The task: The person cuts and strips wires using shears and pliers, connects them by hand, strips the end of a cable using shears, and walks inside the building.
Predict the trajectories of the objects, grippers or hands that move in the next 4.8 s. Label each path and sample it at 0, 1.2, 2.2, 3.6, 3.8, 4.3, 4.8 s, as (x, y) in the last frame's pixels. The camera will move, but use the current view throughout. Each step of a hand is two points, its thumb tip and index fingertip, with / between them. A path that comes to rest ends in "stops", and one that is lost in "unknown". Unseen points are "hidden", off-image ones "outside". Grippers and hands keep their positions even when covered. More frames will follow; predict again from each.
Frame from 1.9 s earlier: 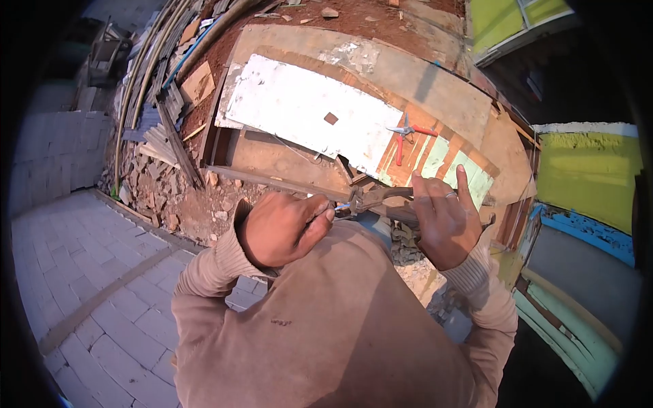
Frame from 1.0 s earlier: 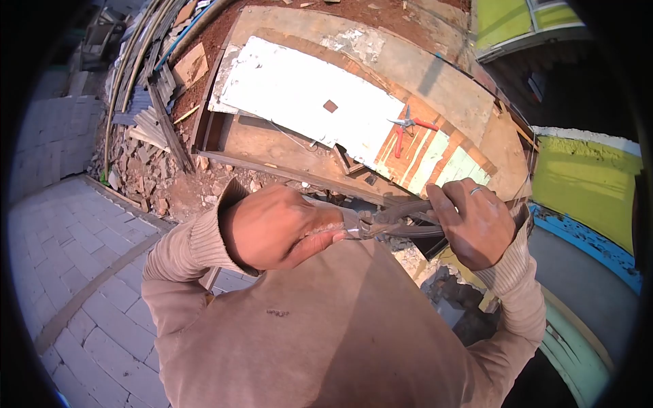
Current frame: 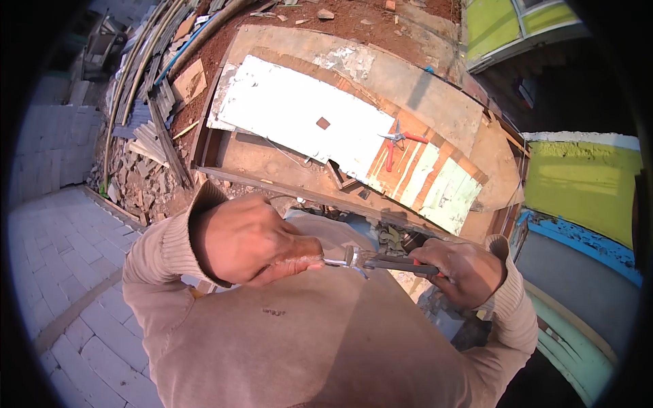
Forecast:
dark pincer pliers with black and orange handles: (398, 263) (393, 245) (394, 250) (414, 270) (421, 256) (422, 213) (373, 147)
white electrical cable: (332, 262) (340, 244) (342, 248) (356, 274) (350, 235) (343, 199) (343, 187)
left hand: (307, 265)/(304, 261) (321, 249)/(321, 240) (322, 253)/(323, 242) (326, 276)/(334, 261) (318, 250)/(329, 235) (325, 212)/(313, 215) (331, 190)/(324, 218)
right hand: (433, 278)/(416, 255) (414, 258)/(401, 235) (415, 263)/(402, 238) (444, 286)/(426, 259) (443, 272)/(427, 247) (421, 234)/(416, 203) (369, 161)/(382, 151)

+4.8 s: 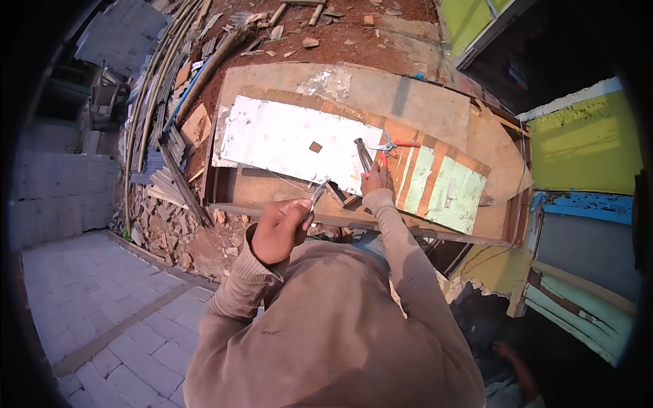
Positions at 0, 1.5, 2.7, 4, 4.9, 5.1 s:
red-handled shears: (390, 148) (390, 148) (390, 148) (395, 154) (377, 240) (378, 242)
white electrical cable: (315, 197) (350, 215) (366, 243) (338, 211) (358, 223) (356, 226)
left hand: (305, 201)/(303, 227) (344, 214)/(333, 234) (361, 240)/(341, 255) (341, 222)/(346, 215) (356, 236)/(352, 233) (355, 238)/(352, 236)
right hand: (364, 175)/(375, 162) (387, 214)/(383, 202) (368, 239)/(382, 221) (393, 168)/(407, 150) (377, 247)/(381, 214) (377, 250)/(376, 215)

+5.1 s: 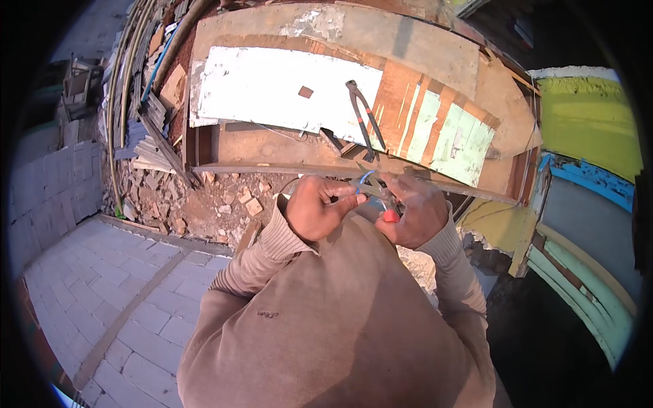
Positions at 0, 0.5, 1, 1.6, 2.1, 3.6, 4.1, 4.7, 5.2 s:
red-handled shears: (386, 202) (402, 179) (406, 213) (402, 217) (406, 208) (431, 193) (386, 205) (391, 204) (489, 214)
white electrical cable: (360, 185) (372, 196) (371, 194) (376, 198) (378, 196) (346, 172) (352, 176) (345, 189) (315, 174)
left hand: (360, 201)/(356, 197) (354, 202)/(358, 196) (365, 206)/(366, 206) (366, 208)/(363, 209) (371, 207)/(367, 200) (345, 180)/(345, 178) (349, 181)/(348, 187) (365, 193)/(356, 187) (342, 170)/(308, 181)
right hand: (386, 213)/(385, 171) (390, 197)/(398, 182) (393, 239)/(396, 216) (391, 235)/(402, 221) (391, 216)/(406, 207) (397, 206)/(402, 183) (362, 216)/(368, 200) (359, 217)/(369, 209) (441, 202)/(448, 195)

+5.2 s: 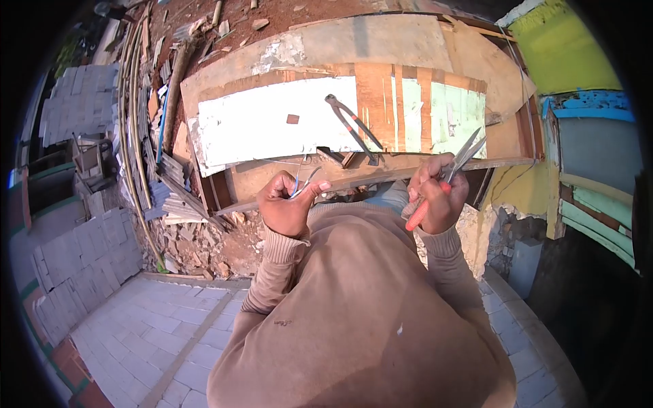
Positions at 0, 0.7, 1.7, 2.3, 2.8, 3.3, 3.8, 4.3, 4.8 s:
red-handled shears: (449, 175) (353, 196) (400, 176) (310, 176) (344, 165) (334, 156) (322, 144) (339, 172) (472, 140)
white electrical cable: (299, 191) (327, 196) (321, 183) (291, 156) (308, 142) (302, 134) (289, 104) (184, 146) (263, 120)
left hand: (323, 181)/(295, 199) (348, 197)/(335, 192) (347, 181)/(325, 186) (262, 119)/(279, 112) (234, 115)/(241, 109) (243, 99)/(225, 91) (279, 103)/(254, 84) unknown
right hand: (424, 181)/(430, 172) (355, 218)/(362, 199) (378, 191)/(380, 170) (316, 204)/(317, 191) (333, 182)/(330, 173) (321, 171)/(324, 166) (308, 154)/(311, 157) (354, 198)/(334, 190) (468, 165)/(463, 152)

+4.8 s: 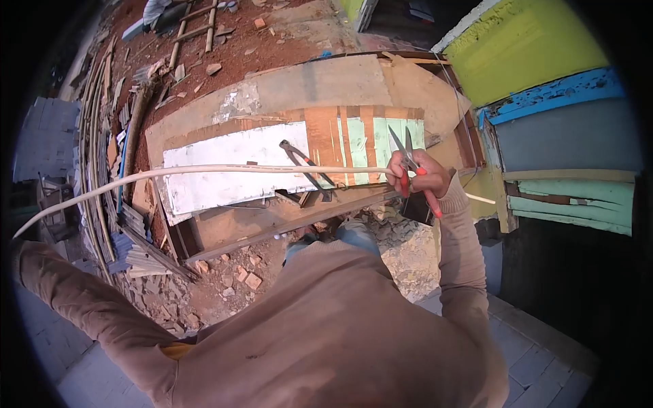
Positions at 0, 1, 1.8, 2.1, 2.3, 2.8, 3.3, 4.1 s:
red-handled shears: (410, 165) hidden (396, 181) (435, 155) (426, 160) (420, 163) (415, 169) (422, 171)
white electrical cable: (235, 168) (358, 125) (332, 87) (330, 94) (326, 93) (321, 95) (327, 90) (337, 95)
left hand: (37, 212)/(41, 210) (453, 131)/(452, 133) (405, 111)/(399, 136) (402, 123)/(395, 151) (400, 124)/(398, 150) (402, 132)/(396, 134) (400, 134)/(394, 146) (401, 135)/(396, 152)
right hand: (409, 186)/(404, 177) (344, 182)/(344, 154) (394, 205)/(391, 176) (430, 171)/(435, 125) (426, 176)/(427, 134) (418, 190)/(416, 149) (418, 206)/(408, 166) (425, 201)/(413, 184)

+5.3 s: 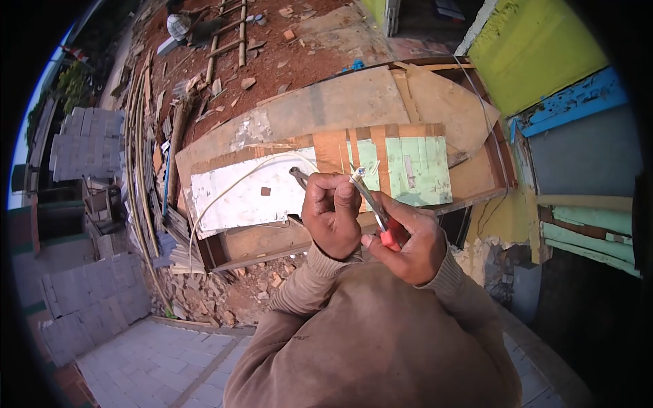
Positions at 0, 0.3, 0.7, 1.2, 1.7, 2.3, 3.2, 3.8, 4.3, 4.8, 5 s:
dark pincer pliers with black and orange handles: (302, 181) (302, 181) (302, 181) (302, 181) (302, 181) (302, 181) (302, 181) (302, 181) (303, 190) (298, 243) (304, 256)
red-handled shears: (379, 212) (381, 210) (376, 202) (378, 194) (381, 193) (388, 198) (385, 190) (368, 167) stops
white electrical cable: (271, 159) (278, 153) (277, 157) (273, 152) (273, 160) (266, 168) (274, 157) (258, 165) (246, 164) (208, 159) (243, 161)
left hand: (343, 184)/(344, 186) (360, 184)/(354, 177) (352, 179)/(356, 176) (357, 174)/(351, 165) (366, 179)/(363, 171) (348, 174)/(363, 187) (312, 195)/(318, 190) (287, 259)/(317, 262) (342, 267)/(327, 256) (277, 229)/(288, 220) (287, 215)/(293, 202)
right hand: (371, 241)/(378, 195) (377, 235)/(381, 186) (374, 225)/(376, 187) (375, 222)/(379, 184) (384, 217)/(386, 179) (393, 226)/(383, 200) (371, 213)/(375, 183) (325, 201)/(332, 180) (317, 209)/(329, 190) (366, 242)/(372, 247) (380, 267)/(373, 267)

